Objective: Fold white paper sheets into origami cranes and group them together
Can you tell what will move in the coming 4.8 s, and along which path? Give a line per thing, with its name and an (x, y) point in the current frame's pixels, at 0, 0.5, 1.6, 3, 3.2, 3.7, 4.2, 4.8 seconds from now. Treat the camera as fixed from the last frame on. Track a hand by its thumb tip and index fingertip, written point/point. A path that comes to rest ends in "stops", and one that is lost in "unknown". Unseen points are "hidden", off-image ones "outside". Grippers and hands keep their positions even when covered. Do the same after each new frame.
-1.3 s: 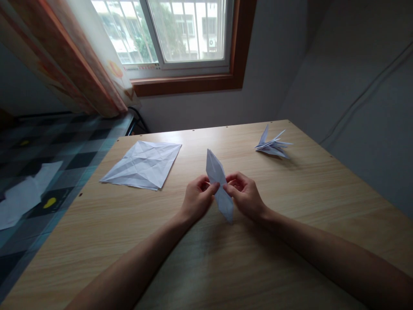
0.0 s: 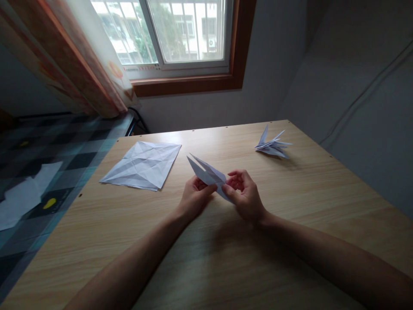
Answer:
white origami crane: (215, 179) (214, 181) (220, 198) (223, 191) (222, 188) (223, 187) (214, 183) (217, 189)
left hand: (219, 187)/(216, 180) (220, 188)/(218, 184) (220, 185)/(216, 189) (220, 188)/(218, 186) (220, 187)/(217, 188) (220, 187)/(219, 184) (217, 182)/(218, 186) (214, 185)/(206, 183)
right hand: (224, 186)/(226, 178) (223, 185)/(223, 190) (221, 186)/(225, 189) (232, 191)/(228, 185) (228, 190)/(227, 186) (225, 186)/(231, 179) (225, 191)/(218, 186) (223, 192)/(220, 183)

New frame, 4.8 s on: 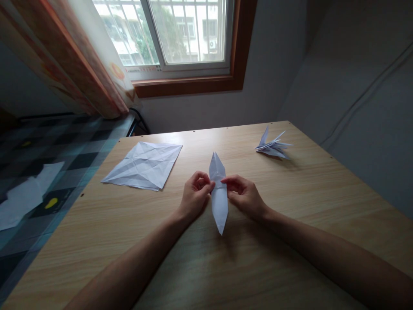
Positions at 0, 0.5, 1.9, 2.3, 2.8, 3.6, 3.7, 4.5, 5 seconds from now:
white origami crane: (219, 189) (222, 175) (223, 176) (224, 175) (223, 175) (223, 180) (223, 180) (220, 183) (224, 187)
left hand: (216, 185)/(207, 183) (222, 191)/(219, 185) (223, 189)/(211, 179) (224, 190)/(212, 183) (222, 188)/(214, 186) (226, 192)/(222, 187) (225, 191)/(220, 187) (223, 189)/(220, 185) (225, 190)/(227, 185)
right hand: (224, 192)/(221, 183) (225, 186)/(228, 188) (223, 190)/(228, 189) (223, 190)/(228, 188) (227, 184)/(231, 187) (221, 197)/(223, 187) (221, 195)/(223, 186) (226, 192)/(226, 186) (232, 188)/(233, 177)

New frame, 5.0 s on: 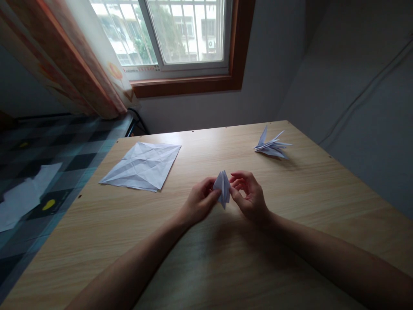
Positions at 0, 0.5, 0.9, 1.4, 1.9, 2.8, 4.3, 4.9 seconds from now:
white origami crane: (223, 188) (224, 192) (222, 192) (217, 194) (221, 191) (221, 188) (221, 174) (221, 169)
left hand: (223, 190)/(225, 185) (224, 192)/(227, 191) (222, 191)/(222, 191) (223, 190)/(221, 192) (222, 188)/(216, 191) (231, 204)/(221, 199) (200, 174)/(199, 182) (194, 171)/(191, 175)
right hand: (230, 189)/(231, 177) (231, 190)/(231, 183) (230, 188)/(233, 187) (228, 192)/(231, 196) (227, 182)/(230, 187) (224, 199)/(226, 196) (245, 165)/(246, 171) (247, 163)/(249, 166)

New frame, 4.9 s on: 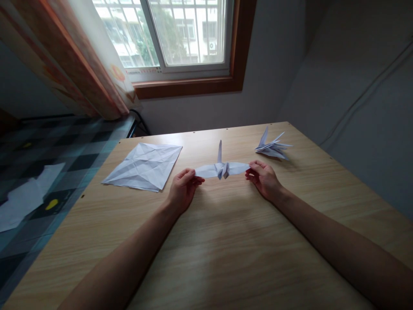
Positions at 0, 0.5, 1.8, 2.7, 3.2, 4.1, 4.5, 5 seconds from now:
white origami crane: (222, 170) (224, 170) (249, 147) stops
creased white paper sheet: (145, 165) (145, 165) (143, 165) (169, 155) (231, 201) (229, 210) stops
left hand: (196, 171)/(193, 176) (198, 171)/(196, 177) (180, 170)/(171, 161) (178, 176)/(178, 179) (238, 218)/(229, 205) (229, 227)/(222, 184) (219, 216)/(210, 180) (217, 213)/(208, 179)
right hand: (248, 164)/(250, 167) (248, 163)/(251, 166) (269, 158)/(276, 155) (269, 159)/(275, 156) (269, 158)/(275, 156) (221, 217)/(220, 183) (236, 215)/(232, 183) (254, 216)/(250, 183)

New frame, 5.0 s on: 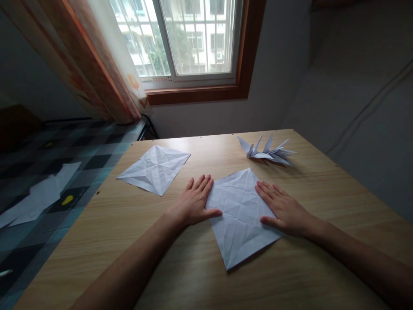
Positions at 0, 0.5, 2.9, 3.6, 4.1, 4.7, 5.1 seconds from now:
creased white paper sheet: (237, 211) (237, 205) (233, 203) (230, 200) (229, 199) (229, 192) (226, 190)
left hand: (222, 214)/(214, 181) (214, 201)/(208, 173) (216, 267)/(226, 212) (202, 217)/(217, 206) (201, 202)/(208, 201) (201, 198)/(196, 206) (200, 194)/(195, 177)
right hand: (259, 219)/(254, 187) (277, 245)/(267, 195) unknown

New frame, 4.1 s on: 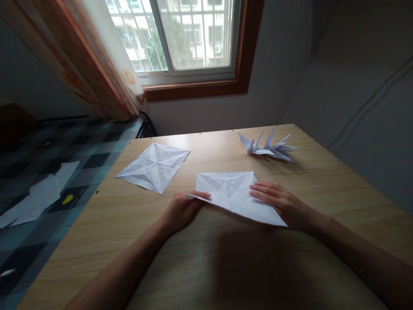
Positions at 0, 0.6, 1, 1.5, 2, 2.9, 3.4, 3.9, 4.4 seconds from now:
creased white paper sheet: (230, 195) (230, 189) (227, 186) (229, 185) (231, 194) (230, 186) stops
left hand: (201, 199)/(209, 198) (201, 195)/(196, 203) (200, 191)/(195, 174) (199, 193)/(181, 164) (213, 218)/(225, 202) (202, 193)/(198, 178) (214, 206)/(221, 189) (208, 200)/(193, 169) (199, 186)/(196, 186)
right hand: (264, 219)/(252, 196) (258, 201)/(261, 207) (258, 197)/(265, 206) (265, 195)/(265, 199) (251, 232)/(244, 224) (255, 191)/(260, 200) (251, 193)/(253, 170) (255, 195)/(254, 185) (262, 185)/(268, 174)

